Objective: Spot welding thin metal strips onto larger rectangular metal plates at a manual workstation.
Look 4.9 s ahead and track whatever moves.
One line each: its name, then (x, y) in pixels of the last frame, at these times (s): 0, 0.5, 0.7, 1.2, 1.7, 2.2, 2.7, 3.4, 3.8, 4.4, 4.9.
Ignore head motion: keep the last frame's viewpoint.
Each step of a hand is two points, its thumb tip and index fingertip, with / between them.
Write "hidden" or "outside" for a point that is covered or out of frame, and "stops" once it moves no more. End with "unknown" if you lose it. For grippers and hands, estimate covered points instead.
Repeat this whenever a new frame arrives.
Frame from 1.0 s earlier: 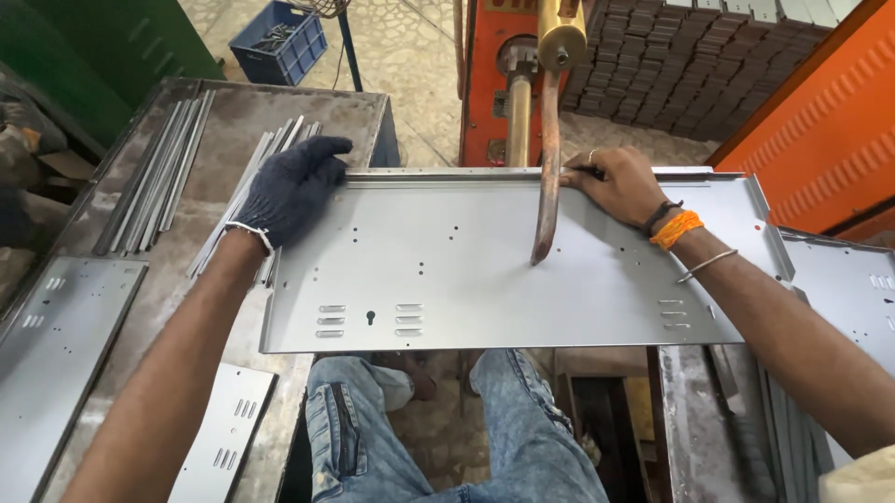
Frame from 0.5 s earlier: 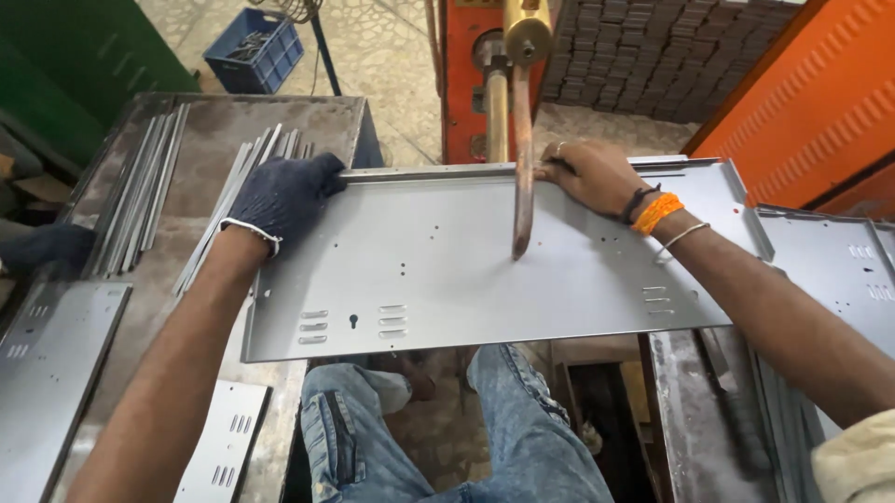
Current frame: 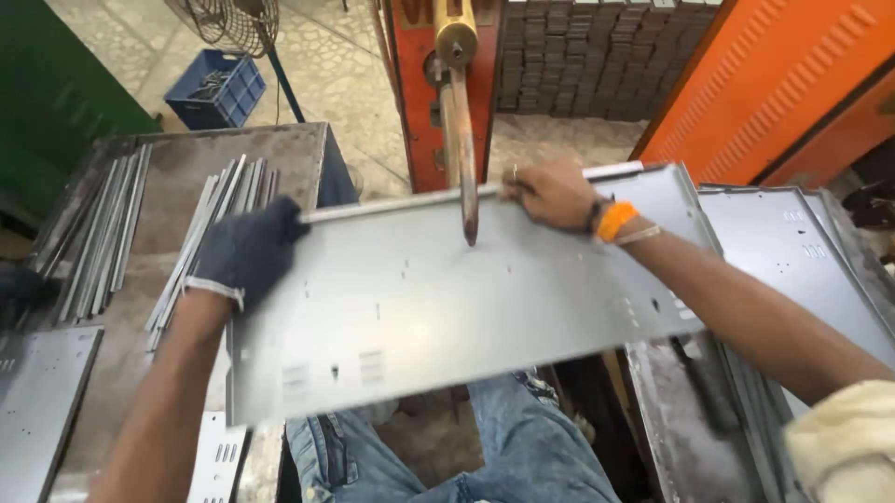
large grey perforated metal plate: (468, 293) (494, 348) (507, 339) (577, 334) (635, 315) (653, 332) (462, 323) (398, 356) (385, 343) (305, 381) (383, 413)
long thin metal strip: (475, 194) (492, 246) (499, 239) (578, 238) (620, 226) (646, 240) (473, 222) (417, 249) (412, 237) (335, 269) (395, 319)
left hand: (299, 223)/(290, 218) (315, 273)/(305, 263) (330, 267)/(319, 256) (399, 256)/(392, 242) (437, 212)/(434, 183) (445, 227)/(462, 202) (298, 250)/(278, 238) (465, 253)/(441, 246) (447, 243)/(422, 244) (370, 273)/(341, 281) (428, 322)/(398, 324)
right hand: (503, 189)/(509, 188) (527, 247)/(532, 240) (529, 244)/(550, 237) (587, 244)/(617, 241) (629, 226)/(667, 231) (656, 245)/(688, 247) (571, 209)/(583, 201) (517, 241)/(532, 241) (517, 231)/(531, 224) (525, 246)/(512, 241) (519, 302)/(515, 268)

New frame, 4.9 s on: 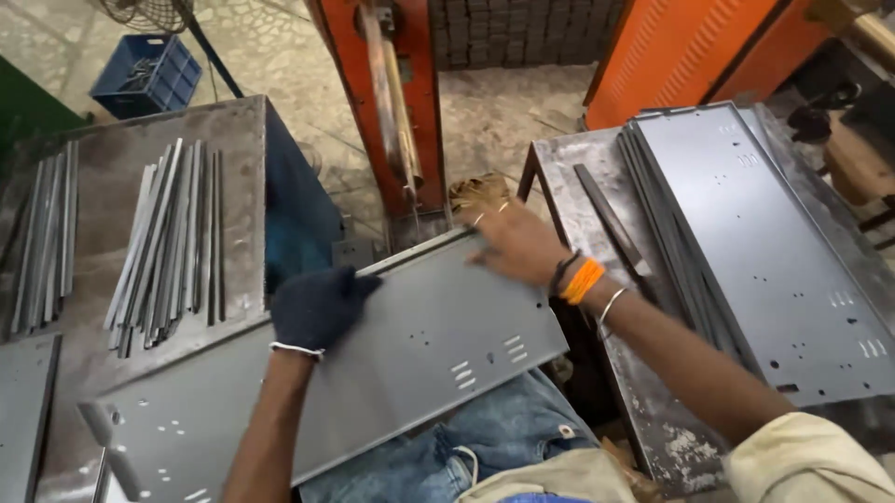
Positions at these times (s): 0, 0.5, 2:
large grey perforated metal plate: (343, 374) (342, 381) (154, 484)
long thin metal strip: (343, 282) (363, 297) (415, 307)
left hand: (377, 281)/(349, 287) (397, 303)/(374, 293) outside
right hand: (466, 250)/(459, 216) (448, 278)/(439, 235) (460, 317)/(469, 319)

